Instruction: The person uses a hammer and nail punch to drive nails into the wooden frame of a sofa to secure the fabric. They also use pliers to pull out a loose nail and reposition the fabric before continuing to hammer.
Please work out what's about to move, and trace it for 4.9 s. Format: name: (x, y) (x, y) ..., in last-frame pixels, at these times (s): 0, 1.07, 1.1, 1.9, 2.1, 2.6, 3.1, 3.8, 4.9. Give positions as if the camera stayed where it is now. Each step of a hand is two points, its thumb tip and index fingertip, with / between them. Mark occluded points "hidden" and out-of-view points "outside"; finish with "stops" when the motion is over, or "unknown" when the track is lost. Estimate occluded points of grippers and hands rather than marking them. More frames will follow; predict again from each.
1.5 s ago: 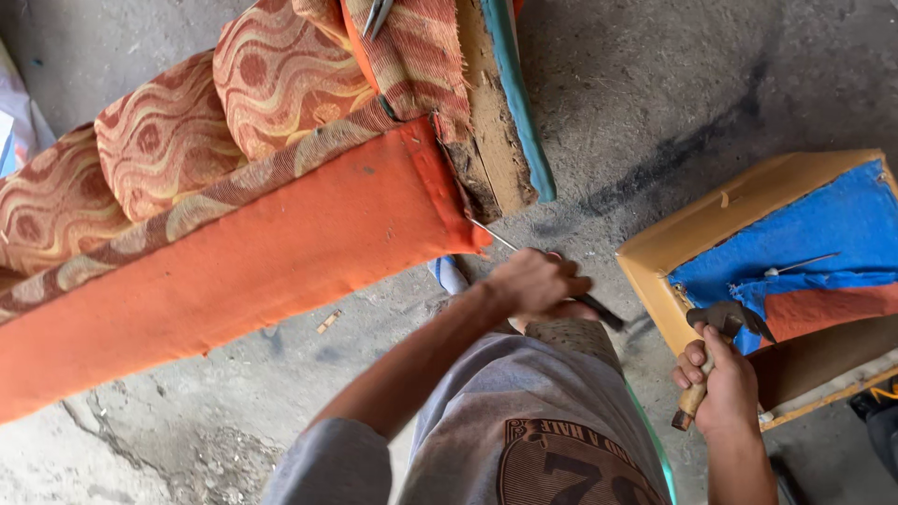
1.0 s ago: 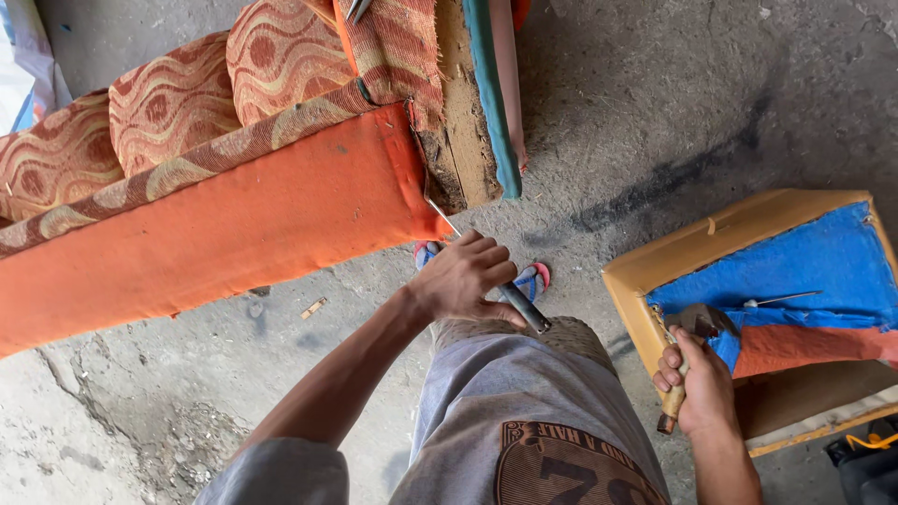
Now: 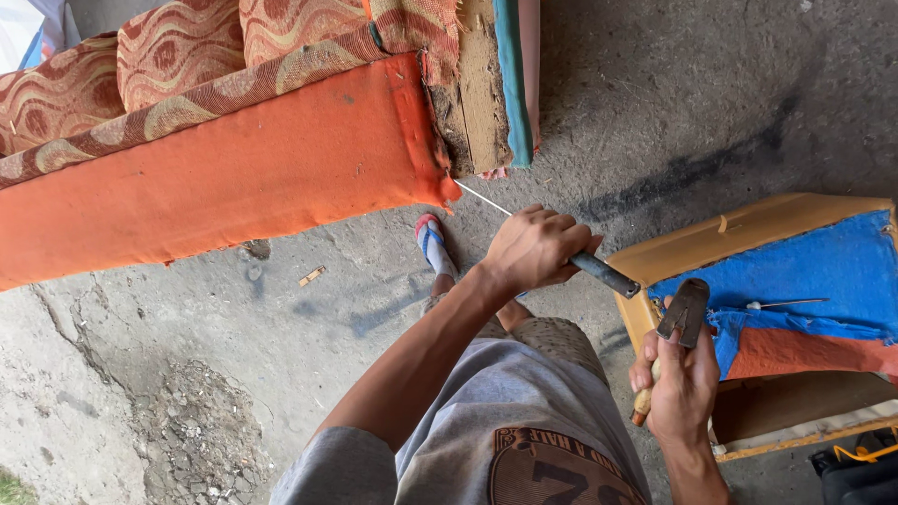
claw hammer with wooden handle: (668, 344) (657, 338) (654, 332) (651, 305) (669, 319) (637, 322) (623, 361) (727, 351) (650, 317)
long screwdriver-like punch with dark metal handle: (547, 238) (563, 227) (564, 224) (566, 216) (572, 212) (552, 221) (557, 230) (577, 223) (565, 216)
left hand: (598, 244)/(568, 247) (606, 252)/(601, 236) (606, 250)/(601, 234) (604, 237)/(599, 226) (606, 233)/(600, 227) (580, 225)/(577, 229) (586, 247)/(575, 252) (623, 248)/(606, 239) (601, 238)/(590, 229)
right hand: (672, 329)/(666, 305) (664, 324)/(682, 295) (659, 318)/(676, 291) (669, 286)/(657, 282) (672, 297)/(663, 289) (645, 305)/(634, 305) (636, 343)/(621, 348) (754, 348)/(750, 319) (652, 301)/(643, 302)

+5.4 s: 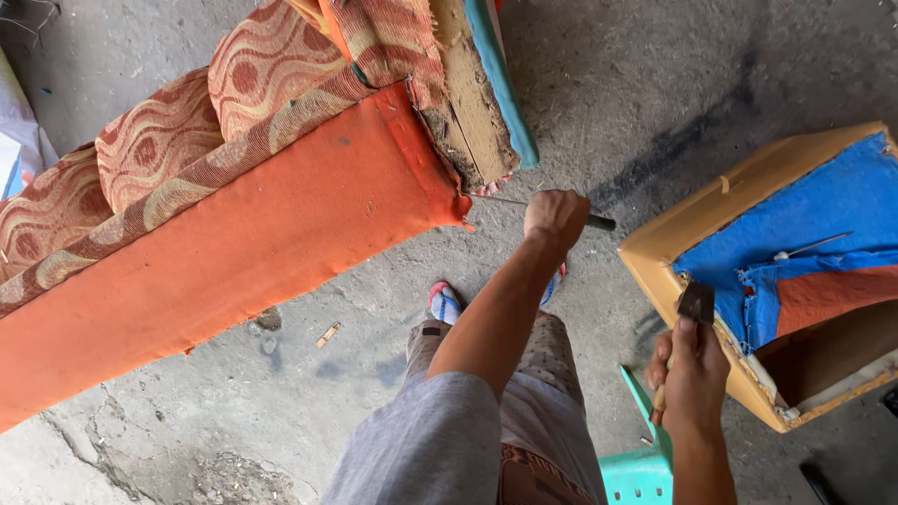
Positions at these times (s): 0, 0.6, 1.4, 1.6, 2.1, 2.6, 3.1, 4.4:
claw hammer with wooden handle: (682, 341) (660, 336) (667, 353) (675, 344) (758, 323) (710, 268) (666, 311) (654, 343)
long screwdriver-like punch with dark metal handle: (544, 209) (312, 171) (585, 242) (580, 240) (583, 215) (580, 202) (523, 230) (558, 225)
left hand: (577, 216)/(574, 218) (322, 140)/(340, 142) (627, 252)/(619, 243) (621, 248)/(614, 240) (639, 218)/(617, 215) (622, 205)/(613, 201) (537, 258)/(530, 252) (607, 239)/(587, 231)
right hand: (687, 320)/(671, 310) (659, 315)/(648, 326) (668, 324)/(655, 318) (677, 319)/(664, 311) (761, 302)/(764, 265) (713, 245)/(707, 244) (663, 293)/(652, 296) (646, 327)/(641, 333)

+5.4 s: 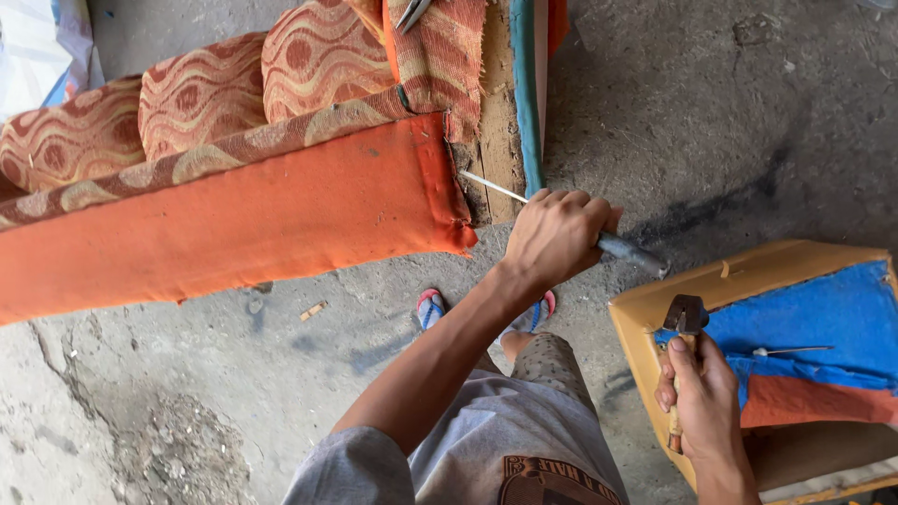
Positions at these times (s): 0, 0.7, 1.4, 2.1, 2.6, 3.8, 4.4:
claw hammer with wooden handle: (682, 358) (673, 340) (672, 338) (674, 340) (677, 338) (698, 335) (683, 303)
long screwdriver-like punch with dark metal handle: (564, 220) (560, 244) (574, 238) (572, 236) (573, 233) (570, 225) (547, 221)
left hand: (615, 230)/(599, 227) (614, 255)/(594, 247) (626, 243)/(611, 240) (617, 247)/(609, 237) (608, 244)/(610, 234) (614, 228)/(601, 224) (586, 230)/(587, 221)
right hand: (675, 342)/(667, 344) (664, 323)/(655, 323) (668, 317)/(659, 324) (672, 322)/(663, 327) (674, 320)/(662, 324) (674, 306)/(673, 292) (660, 302)/(668, 278)

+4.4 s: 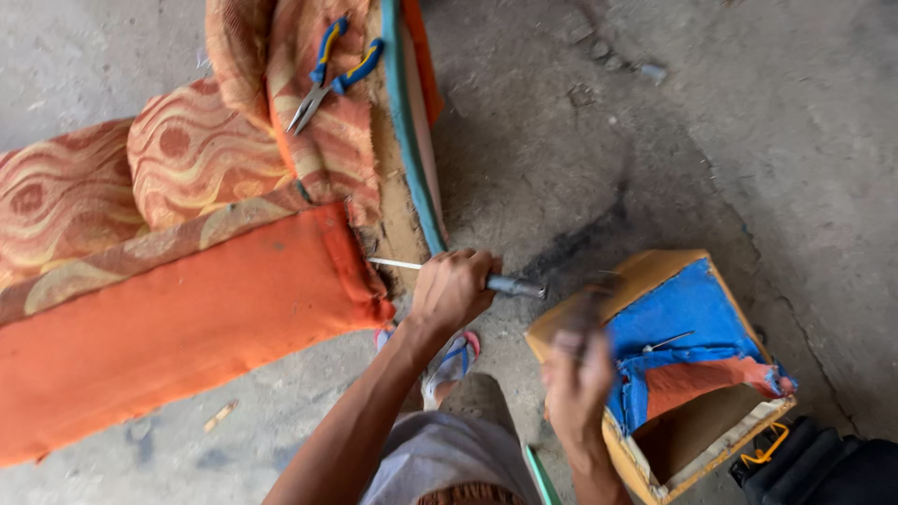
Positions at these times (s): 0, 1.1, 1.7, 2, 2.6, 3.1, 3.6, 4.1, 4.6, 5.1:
claw hammer with wooden handle: (582, 330) (580, 360) (598, 346) (615, 319) (601, 330) (584, 301) (584, 285) (587, 287) (584, 280) (579, 281)
long screwdriver-like punch with dark metal handle: (457, 276) (490, 260) (484, 258) (460, 327) (487, 276) (484, 252) stops
left hand: (492, 279)/(492, 271) (576, 268)/(564, 243) (550, 258)/(542, 268) (520, 350)/(497, 352) (570, 302)/(557, 280) (543, 256)/(533, 245) (538, 245)/(530, 239) (525, 245)/(525, 237) stops
right hand: (565, 333)/(566, 310) (579, 345)/(565, 337) (599, 327)/(584, 318) (615, 300)/(600, 291) (606, 315)/(589, 302) (588, 273)/(576, 270) (580, 260)/(571, 264) (585, 259)/(570, 260) (591, 254)/(574, 254) (592, 259)/(575, 264)

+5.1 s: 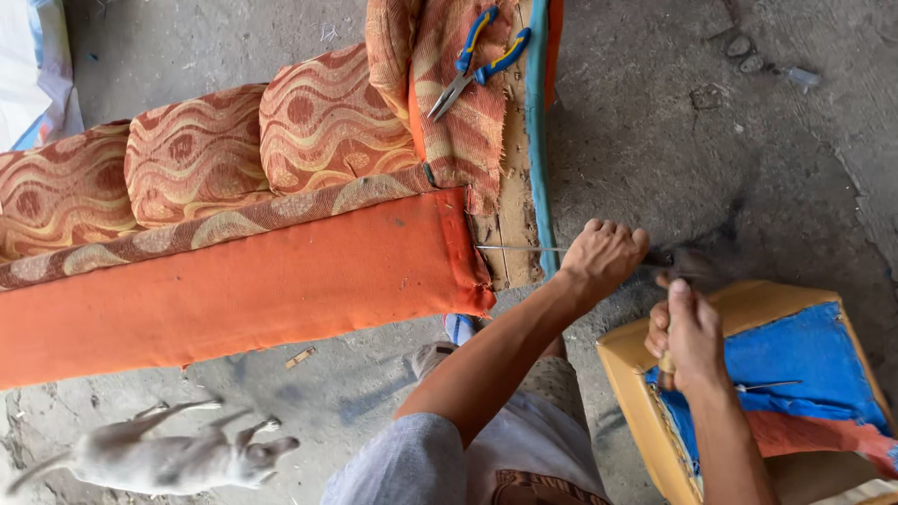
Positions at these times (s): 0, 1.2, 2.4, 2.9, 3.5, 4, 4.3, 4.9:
claw hammer with wooden handle: (679, 302) (686, 378) hidden (699, 392) (644, 355) (646, 368) (637, 366) (627, 377)
long screwdriver-like punch with dark metal handle: (572, 251) (563, 294) (569, 249) (568, 259) (348, 293) (403, 295) (423, 317) (389, 299)
left hand: (617, 254)/(617, 250) (644, 322)/(615, 318) (656, 242)/(614, 269) (679, 260)/(623, 281) (456, 260)/(436, 234) (487, 282)/(473, 271) (469, 276)/(462, 266) (490, 320)/(475, 295)
right hand: (700, 281)/(677, 283) (692, 355)/(666, 345) unknown

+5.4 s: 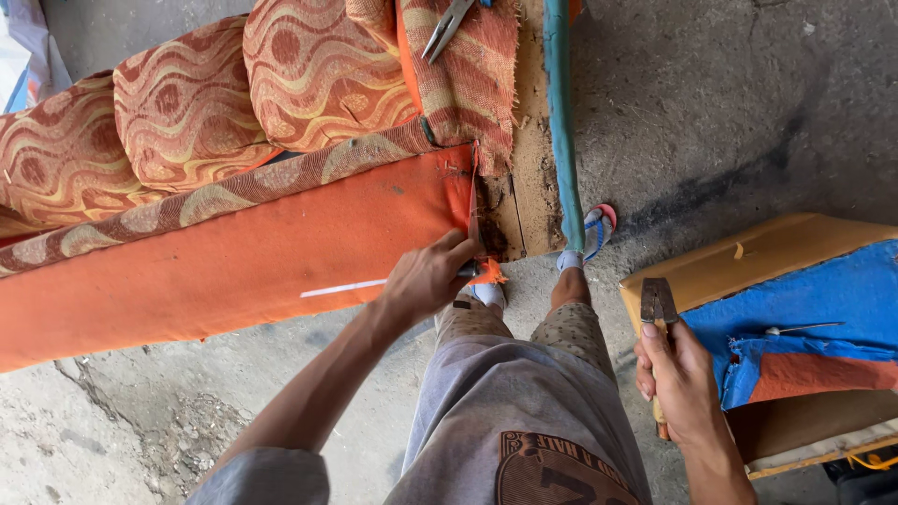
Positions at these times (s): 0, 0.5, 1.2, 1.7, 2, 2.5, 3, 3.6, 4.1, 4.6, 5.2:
claw hammer with wooden handle: (658, 344) (638, 340) (655, 351) (663, 356) (660, 350) (623, 308) (660, 268) (693, 215) (684, 220) (663, 266) (547, 256)
long screwdriver-like punch with dark metal handle: (396, 281) (414, 287) (359, 247) (337, 205) (342, 224) (430, 292) (398, 245) (391, 296) (385, 296) (420, 264) (429, 253)
orange upholstery fabric panel: (247, 264) (254, 265) (220, 277) (220, 281) (233, 276) (247, 270) stops
left hand: (477, 276)/(479, 254) (498, 270)/(485, 245) (442, 232)/(437, 226) (423, 156)/(399, 167) (422, 188)/(413, 181) (509, 273)/(527, 244) (477, 205)/(481, 159) (478, 238)/(474, 231) (467, 246)/(460, 220) (509, 245)/(503, 202) (490, 220)/(482, 216)
right hand: (647, 326)/(639, 339) (626, 326)/(619, 331) (645, 335)/(635, 340) (650, 341)/(639, 342) (645, 333)/(641, 347) (610, 297)/(602, 303) (646, 260)/(648, 275) (672, 209)/(674, 218) (667, 215)/(664, 223) (645, 257)/(646, 266) (530, 273)/(533, 226)

